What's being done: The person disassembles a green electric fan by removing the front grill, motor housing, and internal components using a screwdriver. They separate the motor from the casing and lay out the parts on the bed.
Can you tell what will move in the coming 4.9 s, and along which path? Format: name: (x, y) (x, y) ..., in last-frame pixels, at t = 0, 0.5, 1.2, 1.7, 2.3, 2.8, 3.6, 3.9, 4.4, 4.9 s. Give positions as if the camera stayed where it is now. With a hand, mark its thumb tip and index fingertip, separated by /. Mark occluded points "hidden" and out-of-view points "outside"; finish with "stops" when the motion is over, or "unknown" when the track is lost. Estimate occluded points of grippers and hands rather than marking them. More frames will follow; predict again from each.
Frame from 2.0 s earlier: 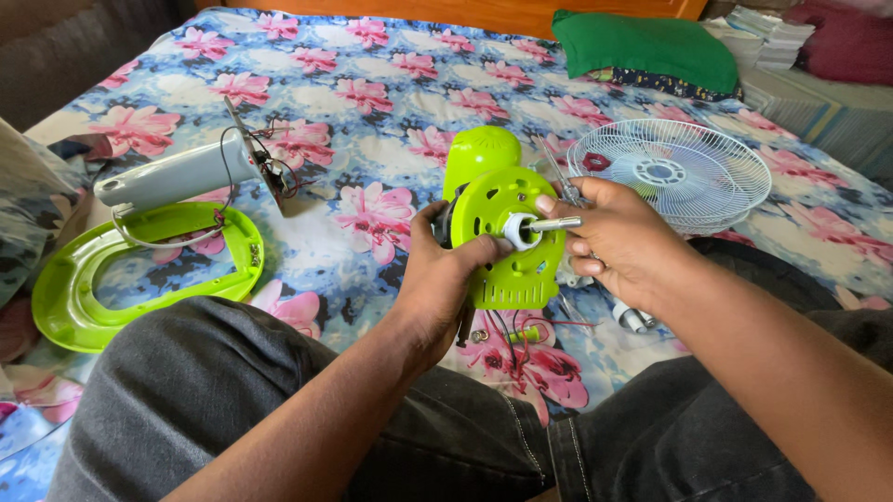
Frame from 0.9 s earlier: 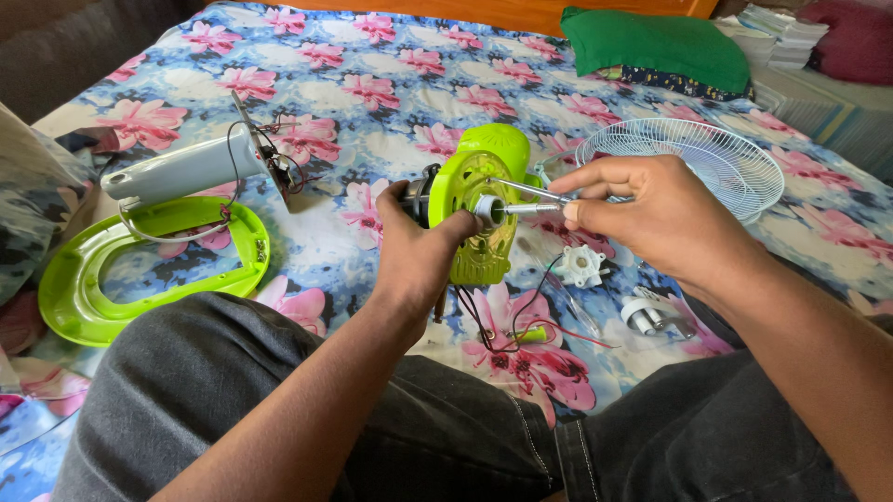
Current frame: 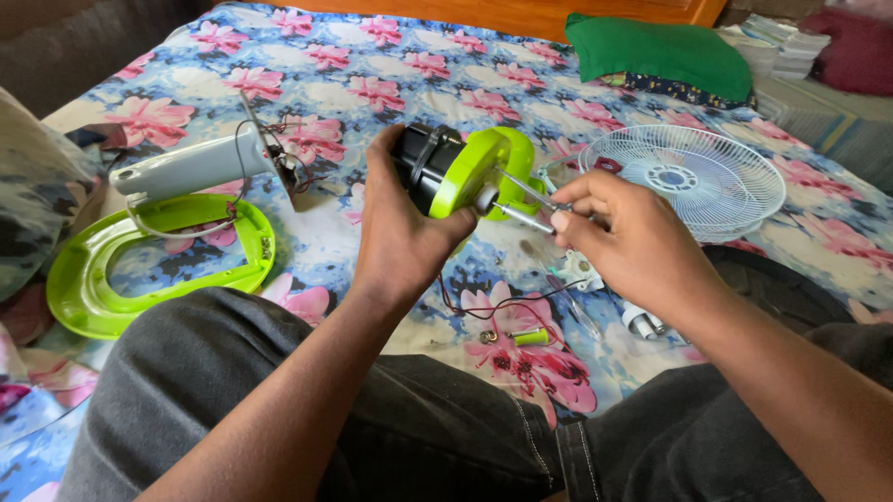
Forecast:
black fan motor with green plate: (455, 172) (449, 174) (456, 180) (461, 186) (490, 220) (491, 206) (497, 185) (453, 166) (422, 155) (441, 161)
silver metal screwdriver: (548, 204) (541, 206) (551, 207) (555, 223) (563, 202) (597, 252) (602, 236) (607, 222) (503, 245) (538, 281)
left hand: (470, 211)/(404, 126) (465, 213)/(401, 126) (475, 221)/(413, 130) (473, 231)/(420, 142) (473, 218)/(492, 208) (434, 179)/(489, 186) (452, 175)/(490, 166) (422, 169)/(452, 152) (383, 152)/(437, 155) (415, 173)/(424, 164)
right hand: (558, 222)/(558, 202) (565, 220)/(556, 229) (564, 227)/(561, 238) (569, 226)/(557, 242) (555, 225)/(545, 237) (559, 204)/(559, 225) (568, 187)/(556, 208) (579, 194)/(580, 215) (502, 266)/(501, 254) (498, 241)/(503, 244)

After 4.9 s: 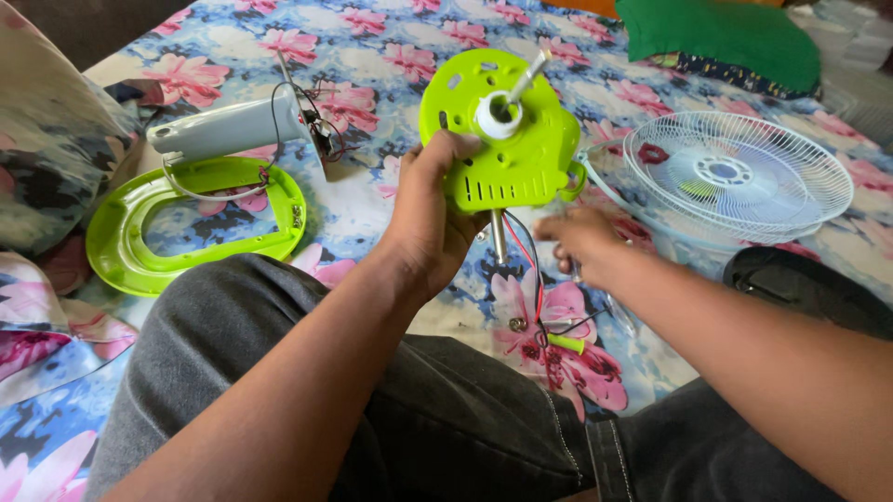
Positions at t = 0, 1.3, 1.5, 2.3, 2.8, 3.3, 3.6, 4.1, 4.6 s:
black fan motor with green plate: (495, 132) (517, 178) (515, 184) (484, 166) (489, 169) (494, 166) (491, 161) (492, 154) (495, 152)
silver metal screwdriver: (576, 268) (592, 269) (587, 278) (589, 209) (578, 221) (575, 235) (568, 231) (576, 228) (572, 243)
left hand: (469, 143)/(474, 135) (521, 200)/(458, 155) (522, 206)/(456, 155) (483, 175)/(434, 158) (489, 179)/(440, 156) (508, 179)/(439, 120) (508, 174)/(437, 117) (495, 181)/(434, 134) (499, 180)/(437, 113)
right hand: (536, 223)/(541, 227) (551, 223)/(558, 223) (545, 231)/(548, 231) (603, 226)/(581, 206) (596, 238)/(569, 216) (583, 235)/(587, 267) (580, 236)/(588, 262) (568, 236)/(577, 249) (574, 230)/(555, 258)

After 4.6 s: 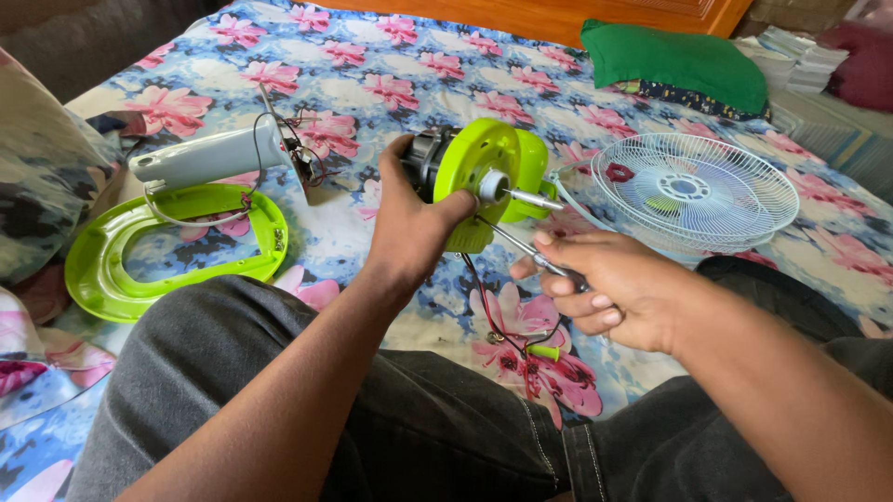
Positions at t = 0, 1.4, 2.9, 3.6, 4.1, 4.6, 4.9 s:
black fan motor with green plate: (463, 174) (462, 177) (449, 183) (472, 201) (467, 199) (474, 163) (462, 163)
silver metal screwdriver: (536, 255) (520, 264) (577, 189) (582, 200) (576, 212) (573, 218) (566, 215)
left hand: (468, 199)/(410, 140) (467, 208)/(411, 138) (442, 189)/(399, 156) (468, 209)/(427, 170) (468, 218)/(426, 159) (474, 214)/(432, 111) (467, 212)/(426, 107)
right hand: (536, 243)/(522, 270) (518, 258)/(496, 284) (583, 216)/(568, 192) (575, 225)/(568, 193) (565, 226)/(555, 198) (585, 209)/(551, 221) (577, 206)/(566, 228)

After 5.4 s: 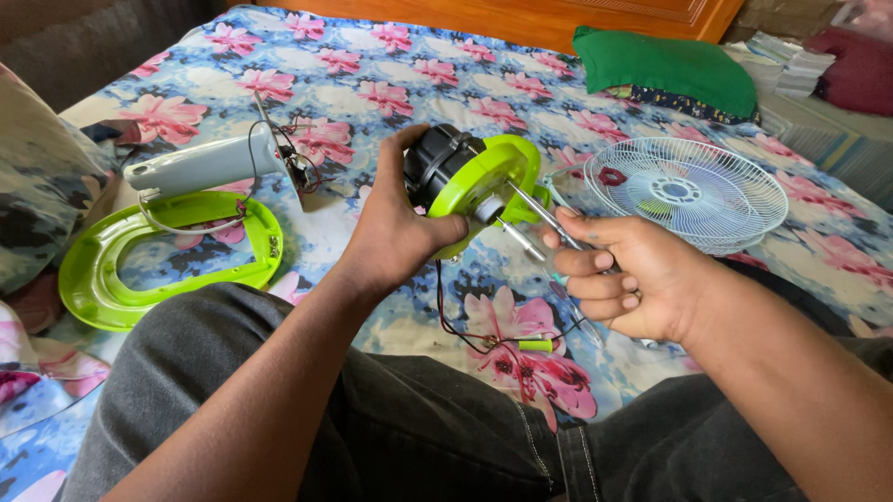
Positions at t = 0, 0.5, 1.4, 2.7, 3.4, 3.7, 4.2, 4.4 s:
black fan motor with green plate: (462, 179) (422, 171) (422, 181) (299, 111) (496, 173) (514, 198) (523, 230) (526, 233)
silver metal screwdriver: (562, 231) (560, 283) (566, 345) stops
left hand: (461, 225)/(426, 130) (404, 172)/(432, 159) (379, 193)/(434, 166) (251, 136)/(309, 111) (431, 173)/(505, 205) (451, 196)/(511, 239) (481, 230)/(511, 270) (475, 234)/(499, 279)
right hand: (563, 213)/(557, 242) (572, 294)/(562, 289) (491, 249)/(493, 270) (605, 264)/(599, 287) (613, 153)/(535, 168) (565, 197)/(513, 201) (563, 208)/(550, 232) (570, 209)/(553, 235)

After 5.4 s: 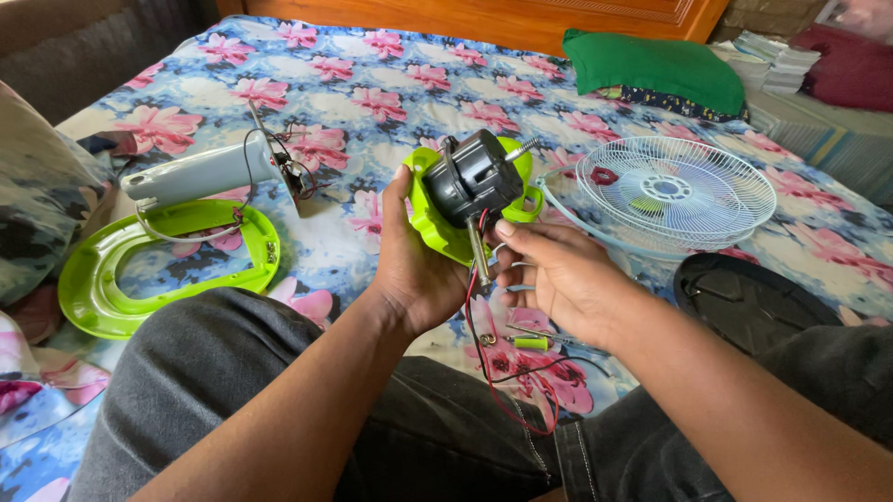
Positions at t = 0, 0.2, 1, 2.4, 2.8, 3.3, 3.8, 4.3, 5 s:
black fan motor with green plate: (460, 190) (471, 192) (341, 138) (389, 145) (396, 152) (418, 160) (454, 176) (456, 175) (450, 180)
white plastic gearbox: (567, 276) (567, 276) (567, 276) (567, 276) (549, 286) (549, 266) (571, 168) (540, 173) (534, 175)
left hand: (398, 168)/(492, 183) (404, 165)/(496, 181) (268, 162)/(371, 126) (292, 148)/(406, 136) (306, 150)/(416, 146) (339, 145)/(433, 149) (399, 157)/(448, 163) (402, 157)/(460, 163) (386, 152)/(459, 162)
right hand: (509, 230)/(501, 242) (491, 238)/(491, 253) (486, 280)/(467, 294) (590, 265)/(584, 268) (573, 275)/(565, 264) (556, 262)/(559, 256) (596, 163)/(589, 168) (565, 169)/(556, 171) (549, 172)/(560, 146)

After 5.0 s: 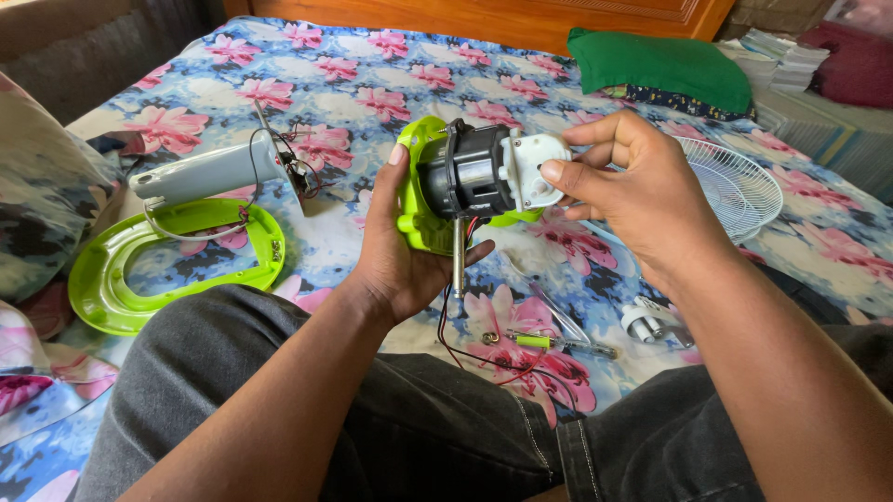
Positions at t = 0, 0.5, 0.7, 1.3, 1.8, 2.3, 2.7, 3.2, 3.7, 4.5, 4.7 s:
black fan motor with green plate: (453, 179) (449, 176) (446, 176) (438, 188) (437, 182) (454, 186) (457, 182) (457, 182) (452, 178) (468, 185) (466, 191)
white plastic gearbox: (534, 170) (531, 169) (527, 164) (454, 130) (445, 114) (521, 157) (605, 122) (549, 154) (547, 141) (547, 166) (531, 165)
left hand: (391, 150)/(462, 160) (389, 151)/(464, 161) (379, 150)/(464, 154) (360, 165)/(485, 162) (355, 161)/(483, 152) (383, 158)/(492, 163) (378, 157)/(473, 159) (378, 158)/(471, 161) (374, 154)/(470, 158) (406, 157)/(479, 162) (400, 162)/(482, 165)
right hand: (552, 170)/(563, 144) (547, 171)/(561, 141) (543, 164)/(558, 132) (482, 178)/(484, 92) (584, 95)/(582, 35) (526, 153)/(537, 120) (636, 99)/(620, 89) (594, 158)/(573, 143) (574, 140)/(561, 132) (566, 153)/(555, 150) (549, 163)/(540, 153)

